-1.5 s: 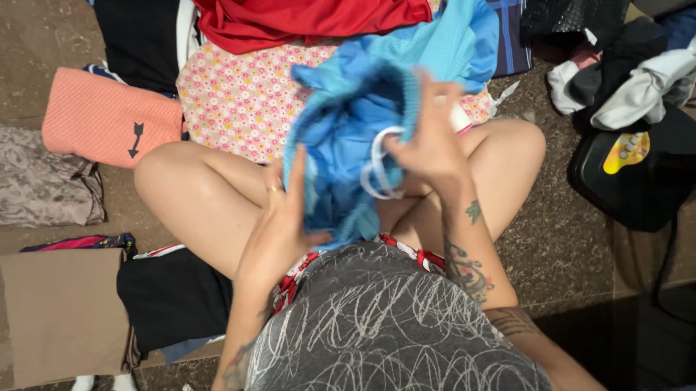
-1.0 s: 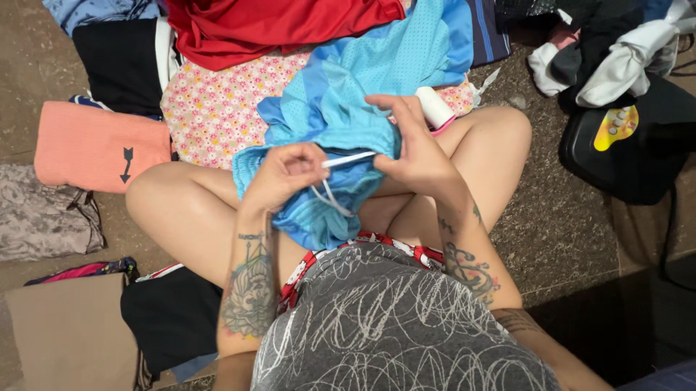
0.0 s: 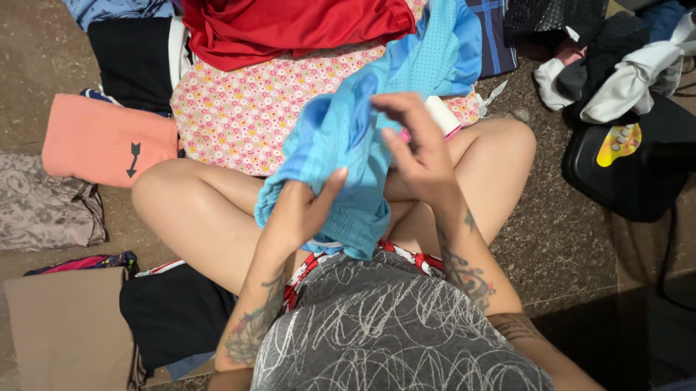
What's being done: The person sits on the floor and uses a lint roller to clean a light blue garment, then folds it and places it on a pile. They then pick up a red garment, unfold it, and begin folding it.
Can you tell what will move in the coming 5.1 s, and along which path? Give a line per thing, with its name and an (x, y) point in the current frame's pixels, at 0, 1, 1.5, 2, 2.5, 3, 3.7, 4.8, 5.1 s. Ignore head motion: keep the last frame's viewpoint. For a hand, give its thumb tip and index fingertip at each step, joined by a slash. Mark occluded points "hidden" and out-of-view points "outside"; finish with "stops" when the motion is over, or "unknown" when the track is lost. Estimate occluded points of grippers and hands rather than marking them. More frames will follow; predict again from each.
light blue mesh shorts: (353, 130) (323, 137) (316, 99) (299, 108) (298, 106) (289, 105) (330, 98) (344, 116) (335, 123)
left hand: (340, 176)/(338, 153) (241, 125)/(235, 109) (285, 187)/(253, 178) (177, 167)/(172, 149) (207, 187)/(183, 165) (228, 180)/(182, 161) (263, 177)/(227, 174) (276, 203)/(253, 186) (234, 208)/(210, 184)
right hand: (381, 137)/(378, 106) (372, 151)/(354, 127) (361, 189)/(370, 180) (429, 116)/(430, 115) (320, 163)/(322, 138) (377, 162)/(379, 152) (500, 130)/(489, 122) (567, 119)/(548, 124) (508, 149)/(501, 153)

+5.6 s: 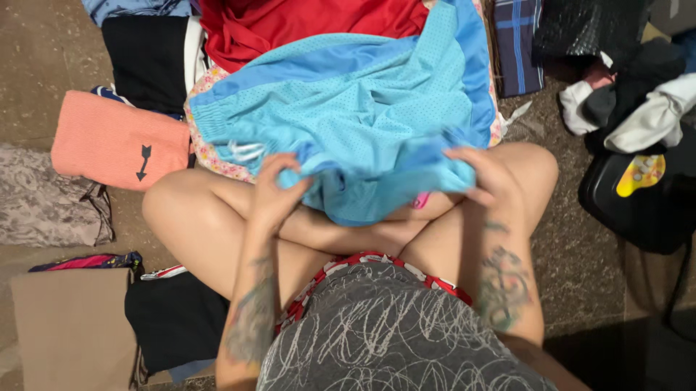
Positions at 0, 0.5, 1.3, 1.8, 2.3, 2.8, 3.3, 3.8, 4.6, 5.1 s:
light blue mesh shorts: (353, 125) (342, 97) (343, 28) (343, 66) (350, 105) (388, 21) (337, 88) stops
pink lint roller: (421, 200) (421, 200) (421, 200) (421, 200) (421, 200) (421, 200) (461, 136) (447, 186) (345, 191) (340, 199)
left hand: (315, 178)/(300, 165) (319, 106)/(305, 79) (314, 19)/(287, 14) (236, 153)/(216, 128) (275, 169)/(259, 158) (202, 94)/(150, 52) (356, 171)/(352, 144) (396, 198)/(396, 161) (357, 199)/(337, 156) (356, 205)/(340, 164)
right hand: (454, 152)/(448, 168) (386, 81)/(380, 77) (368, 57)/(368, 42) (503, 89)/(501, 85) (482, 119)/(469, 113) (585, 48)/(575, 24) (457, 151)/(483, 129) (438, 210)/(446, 170) (359, 196)/(357, 178) (361, 196)/(363, 188)

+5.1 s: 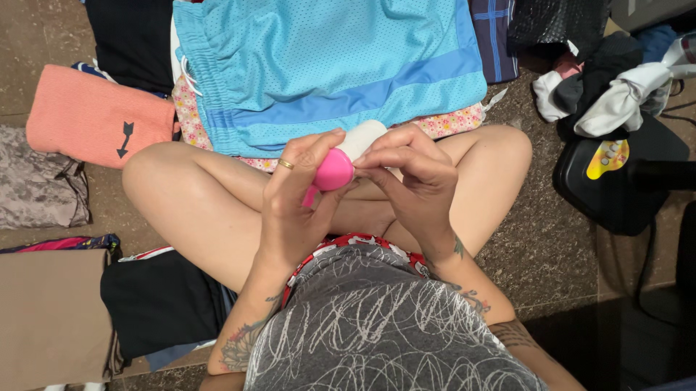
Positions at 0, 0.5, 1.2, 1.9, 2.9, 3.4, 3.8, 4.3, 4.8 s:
left hand: (352, 180)/(339, 132) (354, 182)/(342, 133) (355, 181)/(348, 133) (355, 186)/(345, 133) (355, 184)/(344, 129) (353, 185)/(343, 133) (355, 186)/(345, 132) (354, 183)/(342, 132) (368, 191)/(358, 159)
right hand: (358, 171)/(361, 160) (357, 173)/(360, 158) (361, 171)/(365, 159) (369, 171)/(372, 169) (361, 165)/(363, 152) (358, 162)/(360, 155) (358, 163)/(360, 153) (360, 172)/(370, 163) (359, 155)/(366, 153)

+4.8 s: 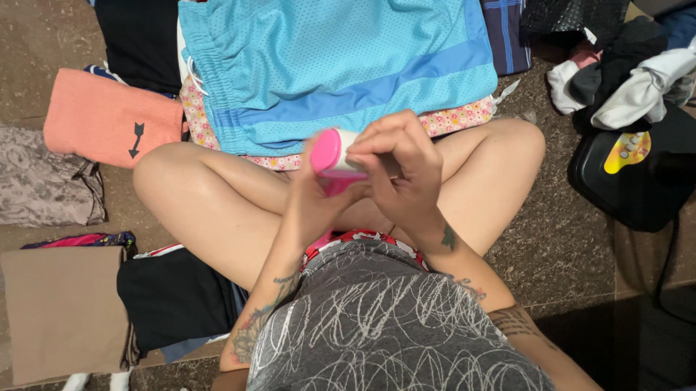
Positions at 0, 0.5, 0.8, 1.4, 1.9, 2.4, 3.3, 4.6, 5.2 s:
pink lint roller: (337, 159) (284, 129) (216, 131) (281, 148) (327, 160) (336, 152) (333, 140) (335, 107) (383, 107)
white lint roller sheet: hidden (322, 150) (311, 214) (320, 215) (372, 186) (377, 156) hidden hidden hidden
left hand: (366, 186)/(356, 154) (315, 161)/(312, 168) (238, 138)/(264, 135) (331, 164)/(330, 157) (371, 200)/(346, 187) (345, 180)/(342, 171) (355, 171)/(342, 146) (291, 129)/(260, 106) (332, 148)/(331, 135)
right hand: (354, 151)/(361, 148) (384, 190)/(381, 191) (471, 170)/(470, 173) (341, 183)/(340, 162) (361, 156)/(365, 176) (382, 143)/(382, 142) (367, 133)/(356, 126) (331, 107)/(337, 98) (386, 110)/(385, 100)

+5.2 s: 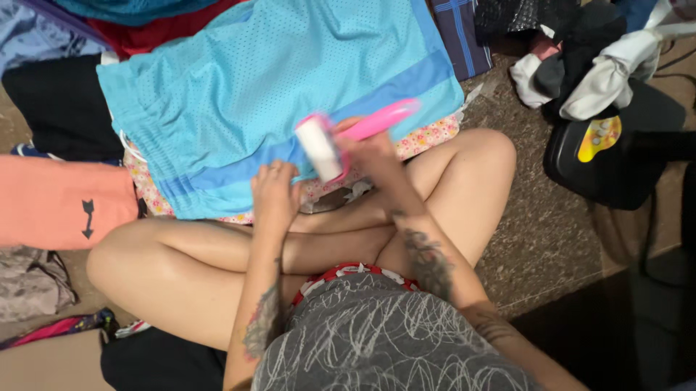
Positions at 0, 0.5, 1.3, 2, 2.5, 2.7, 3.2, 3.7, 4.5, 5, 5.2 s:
light blue mesh shorts: (283, 98) (274, 98) (261, 102) (287, 133) (293, 124) (292, 123) (293, 115) (291, 110) (288, 114) (300, 120) (296, 118)
pink lint roller: (343, 136) (463, 115) (413, 125) (439, 149) (455, 109) (412, 111) (462, 86) (352, 131) (477, 111) (503, 81) (371, 122)
left hand: (300, 184)/(296, 172) (273, 194)/(272, 175) (196, 206)/(195, 181) (234, 199)/(219, 190) (247, 224)/(224, 204) (240, 201)/(229, 181) (260, 171)/(212, 168) (276, 179)/(265, 169) (328, 194)/(322, 161) (338, 202)/(344, 188) (344, 204)/(349, 189)
right hand: (345, 139)/(344, 129) (492, 117)/(485, 123) (446, 103)/(416, 88) (473, 131)/(439, 134) (443, 116)/(444, 111) (416, 112)/(408, 101) (445, 90)/(448, 83) (348, 136)/(343, 129) (474, 108)/(481, 98) (484, 85)/(484, 76) (363, 137)/(354, 119)

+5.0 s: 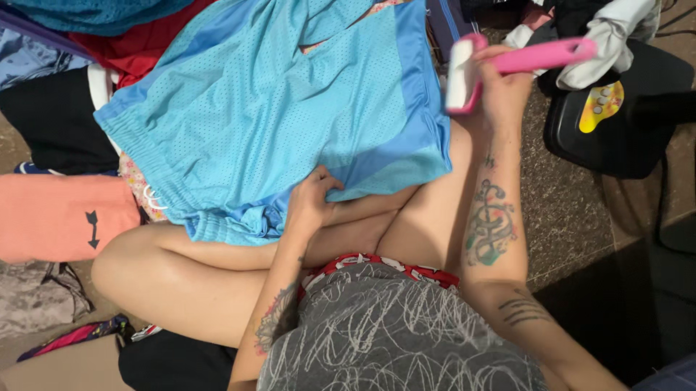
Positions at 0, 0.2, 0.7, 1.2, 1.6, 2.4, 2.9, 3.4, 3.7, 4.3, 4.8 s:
light blue mesh shorts: (288, 119) (283, 119) (282, 113) (280, 136) (301, 121) (273, 156) (298, 152) (300, 145) (283, 149) (287, 153) (269, 170)
pink lint roller: (500, 65) (362, 117) (493, 109) (443, 123) (268, 159) (443, 97) (478, 69) (451, 78) (464, 115) (435, 181) (433, 158)
left hand: (334, 202)/(339, 187) (339, 204)/(344, 188) (342, 192)/(344, 175) (381, 235)/(381, 229) (227, 205)/(224, 197) (196, 254)/(188, 246) (286, 154)/(261, 126) (297, 157)/(267, 124) (343, 258)/(319, 204) (285, 244)/(281, 237) (328, 165)/(313, 161)
right hand: (480, 71)/(479, 61) (355, 133)/(345, 115) (514, 100)/(497, 96) (482, 108)/(456, 108) (261, 169)/(254, 158) (440, 90)/(440, 83) (467, 62)/(464, 61) (437, 77)/(435, 70) (497, 101)/(473, 102) (393, 192)/(396, 194) (367, 155)/(370, 148)

